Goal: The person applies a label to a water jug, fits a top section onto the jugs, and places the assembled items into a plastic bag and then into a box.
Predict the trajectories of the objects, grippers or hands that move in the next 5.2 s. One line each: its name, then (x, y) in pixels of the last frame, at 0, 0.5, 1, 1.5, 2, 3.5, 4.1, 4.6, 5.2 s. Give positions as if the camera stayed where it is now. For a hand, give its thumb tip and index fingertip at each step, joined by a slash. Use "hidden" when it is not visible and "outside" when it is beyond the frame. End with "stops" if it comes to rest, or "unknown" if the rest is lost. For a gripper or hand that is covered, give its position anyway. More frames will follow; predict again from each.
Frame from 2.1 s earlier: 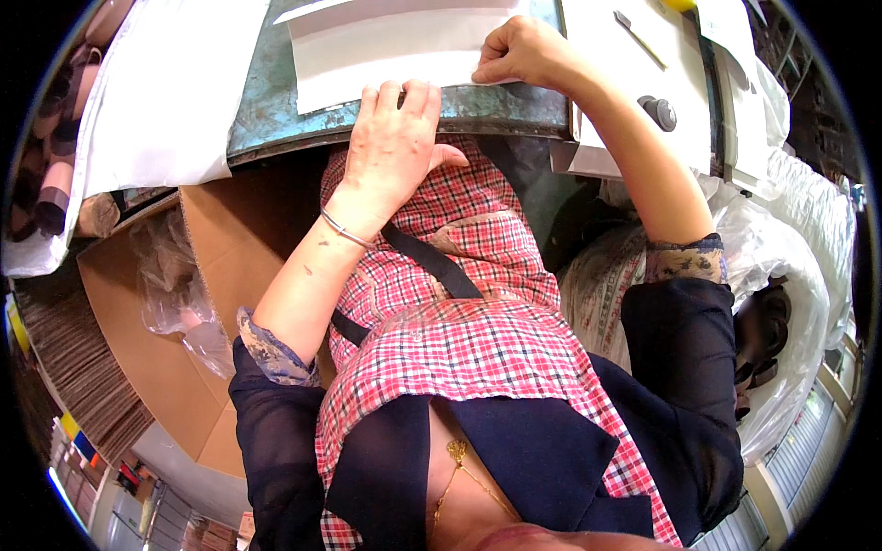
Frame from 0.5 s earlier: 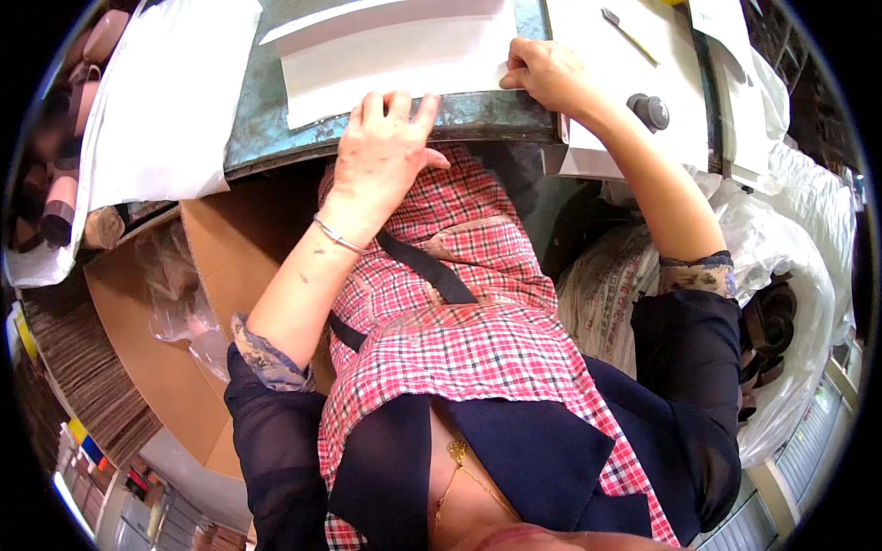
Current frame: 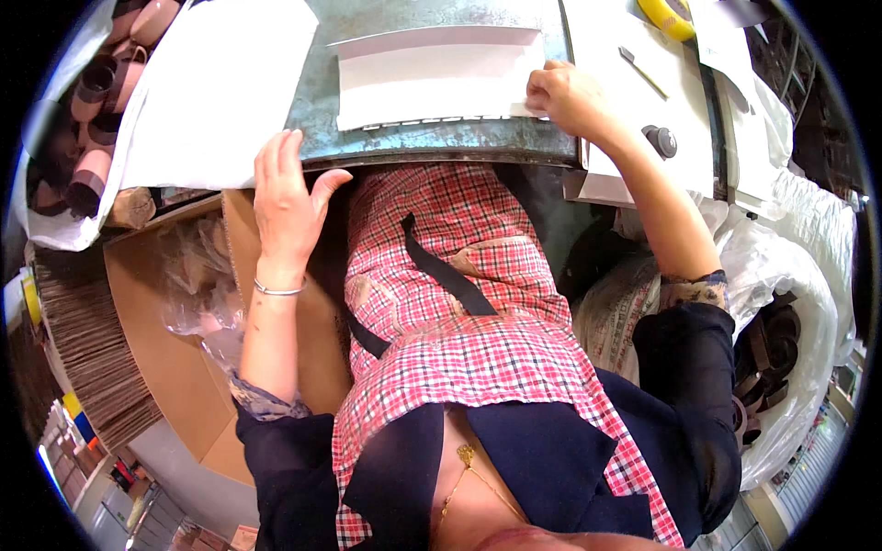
holographic sticker sheet: (438, 80) (340, 156) (686, 101) (723, 60) hidden hidden hidden hidden hidden
pink woven-pattern jug: hidden hidden outside outside outside (468, 218) (477, 208) (490, 210) (494, 210)
small holographic label: hidden hidden hidden hidden hidden hidden (689, 256) (644, 150) (554, 189)
left hand: (342, 166)/(301, 134) (292, 154)/(331, 113) (463, 83)/(455, 62) (373, 125)/(364, 108) (378, 195)/(374, 176) outside (494, 47)/outside (500, 148)/outside (556, 217)/outside
right hand: (528, 103)/(534, 94) (537, 95)/(523, 95) (652, 88)/(649, 81) (763, 99)/(765, 101) (608, 38)/(612, 20) (695, 216)/(700, 196) (699, 266)/(707, 265) (712, 166)/(681, 160) (603, 176)/(589, 170)

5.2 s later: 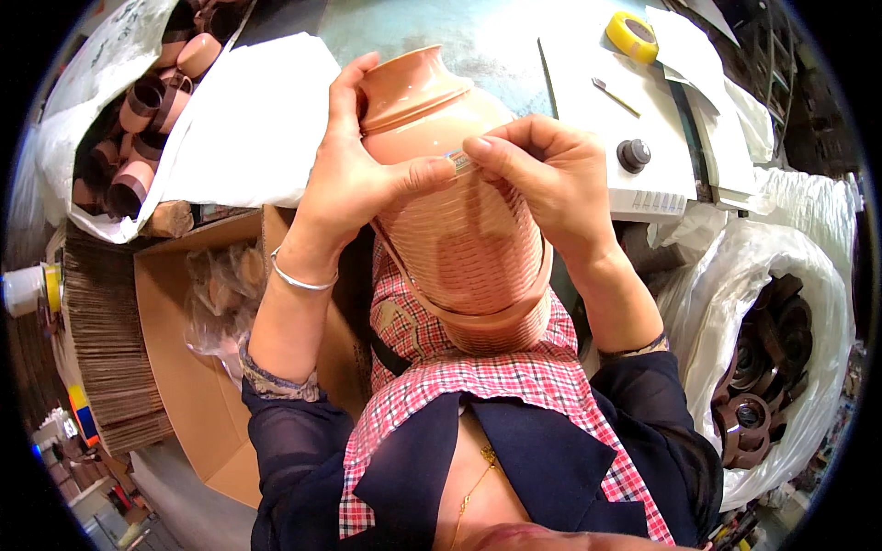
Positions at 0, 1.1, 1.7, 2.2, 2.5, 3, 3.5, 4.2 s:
pink woven-pattern jug: (458, 207) (450, 208) (496, 67) (485, 64) (466, 66) (456, 92) (422, 158) (406, 160)
pink cup lid with brown rim: (130, 187) (130, 187) (120, 192) (221, 136) (219, 149) (329, 190) (493, 318) (490, 311)
small holographic label: (459, 161) (433, 164) hidden hidden hidden hidden hidden hidden
left hand: (454, 167)/(383, 63) (424, 162)/(353, 88) (134, 173)/(106, 194) (183, 141)/(192, 143) (227, 145)/(184, 115) (305, 196)/(293, 176) outside/(411, 18) outside/(425, 22)
right hand: (476, 150)/(480, 153) (549, 159)/(541, 128) (609, 33)/(590, 27) (587, 21)/(576, 19) (575, 10)/(559, 16) (570, 3)/(555, 8) (592, 39)/(580, 38) (617, 255)/(645, 231)

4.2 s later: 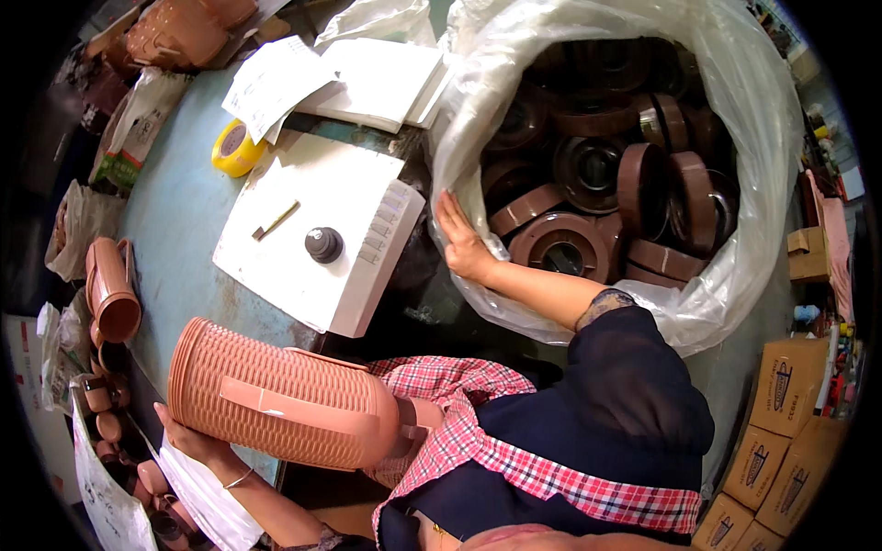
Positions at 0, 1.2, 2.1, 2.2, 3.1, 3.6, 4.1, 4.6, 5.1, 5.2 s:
pink woven-pattern jug: (289, 399) (286, 395) (257, 439) (260, 437) (260, 447) (278, 458) (280, 457) (277, 465) (296, 417) (288, 420)
dark brown round jug base: hidden (638, 155) (240, 245) (234, 249) (165, 396) (184, 409) (185, 402) (184, 443) (198, 379) (203, 383)
dark brown round jug base: hidden (611, 151) (275, 254) (273, 252) hidden hidden hidden (230, 281) stops
left hand: (154, 406)/(178, 389) (159, 405)/(184, 390) (165, 436)/(195, 456) (169, 431)/(197, 449) (153, 419)/(165, 403) (210, 443)/(180, 420) (202, 422)/(166, 424) (291, 470)/(217, 482) (229, 460)/(227, 452) (208, 448)/(203, 446)
right hand: (451, 248)/(438, 207) (650, 146)/(663, 145) (235, 207)/(240, 197) (208, 210)/(216, 200) (205, 417)/(147, 330) (209, 404)/(168, 345) (203, 390)/(170, 347) (159, 422)/(164, 414) (159, 314)/(175, 356) (158, 316)/(180, 357)

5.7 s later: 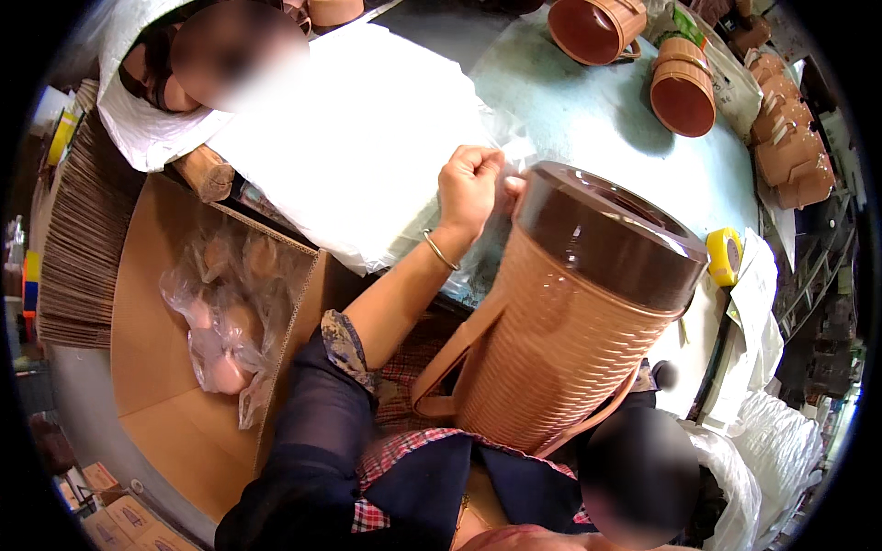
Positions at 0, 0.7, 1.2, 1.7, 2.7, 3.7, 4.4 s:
pink woven-pattern jug: (565, 344) (515, 304) (524, 315) (283, 252) (192, 353) hidden hidden
pink woven-pattern jug: (595, 26) (595, 26) (595, 26) (595, 26) (595, 26) (590, 38) (542, 338)
pink cup lid with brown rim: hidden hidden (509, 400) (158, 307) (188, 350) hidden hidden
dark brown round jug base: (611, 231) (568, 161) hidden hidden hidden hidden hidden
clear plastic bag: (475, 172) (519, 279) (491, 290) (296, 215) (192, 346) hidden hidden
left hand: (501, 158)/(501, 161) (427, 461)/(443, 420) (415, 438)/(410, 404) (129, 333)/(119, 305) (184, 357)/(189, 363) (152, 281)/(139, 276) (578, 165)/(576, 161)
right hand: (673, 172)/(636, 174) (523, 445)/(513, 457) (433, 437)/(440, 424) (486, 375)/(480, 367) (452, 295)/(442, 241) (613, 54)/(627, 59) (530, 395)/(543, 367)

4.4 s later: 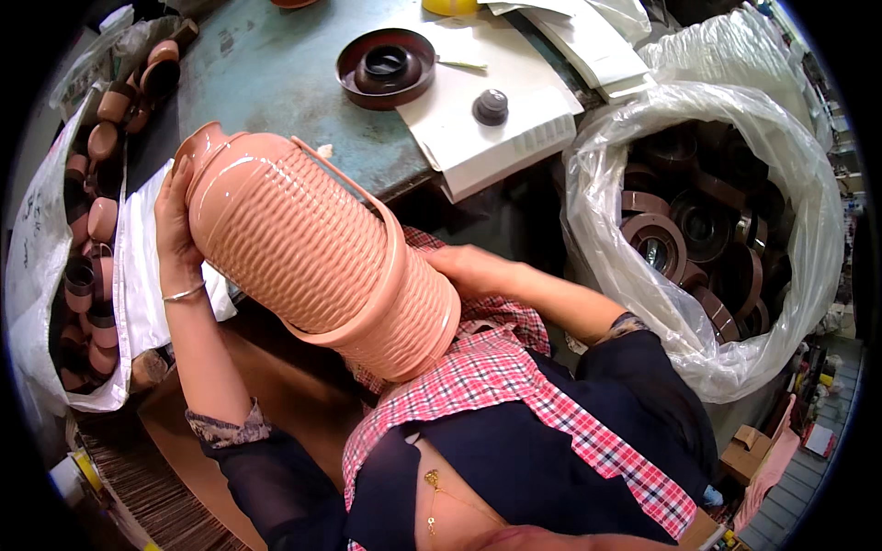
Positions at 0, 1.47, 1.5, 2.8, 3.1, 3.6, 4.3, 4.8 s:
pink woven-pattern jug: (317, 251) (279, 288) (278, 288) (301, 173) (304, 144) (295, 145) (278, 179) (300, 229)
pink cup lid with brown rim: (79, 282) (79, 282) (79, 282) (79, 282) (76, 286) (164, 301) (307, 336) hidden
left hand: (185, 162)/(207, 147) (238, 249)/(214, 217) (241, 251)/(213, 218) (168, 322)/(155, 312) (87, 278)/(65, 304) (191, 326)/(153, 308) (276, 383)/(274, 326) (154, 187)/(185, 211)
right hand: (434, 281)/(414, 251) (266, 236)/(279, 232) (266, 238)/(280, 234) (453, 63)/(428, 70) (395, 34)/(387, 45) (386, 36)/(379, 46) (361, 4)/(347, 22) (317, 45)/(319, 65)

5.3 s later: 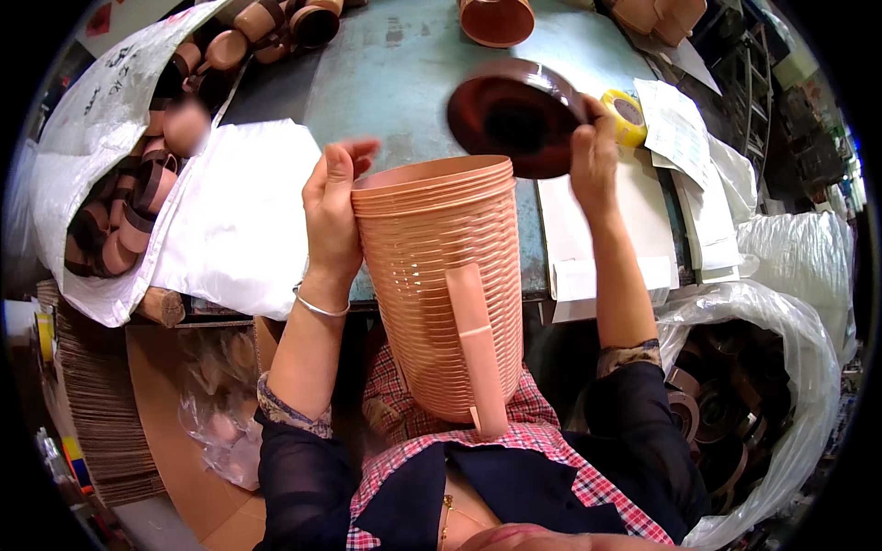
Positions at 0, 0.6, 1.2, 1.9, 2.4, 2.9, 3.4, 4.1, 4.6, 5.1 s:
pink woven-pattern jug: (441, 289) (430, 296) (434, 326) (443, 323) (432, 306) (453, 292) (448, 299) (418, 290) (408, 261) (371, 280)
pink cup lid with brown rim: hidden hidden hidden hidden (458, 432) hidden hidden hidden (422, 356) (368, 364)
dark brown round jug base: (517, 118) (420, 149) (427, 186) (408, 174) (401, 163) (467, 170) (437, 171) (403, 157) hidden hidden
clear plastic bag: hidden hidden hidden hidden (232, 238) (248, 214) (250, 194) (347, 207) (410, 336) (306, 386)
left hand: (334, 146)/(370, 156) (333, 138)/(366, 142) (411, 251)/(355, 163) (436, 217)/(350, 159) (358, 319)/(360, 273) (311, 193)/(308, 190) (304, 178)/(317, 175) (341, 340)/(313, 279) (383, 393)/(360, 372) (354, 395)/(320, 363)
right hand: (579, 126)/(579, 107) (458, 249)/(470, 101) (465, 246)/(485, 141) (445, 140)/(441, 140) (494, 83)/(437, 97) (514, 84)/(475, 120) (461, 118)/(440, 134) (574, 224)/(535, 240) (498, 447)/(492, 366) (359, 447)/(349, 444)

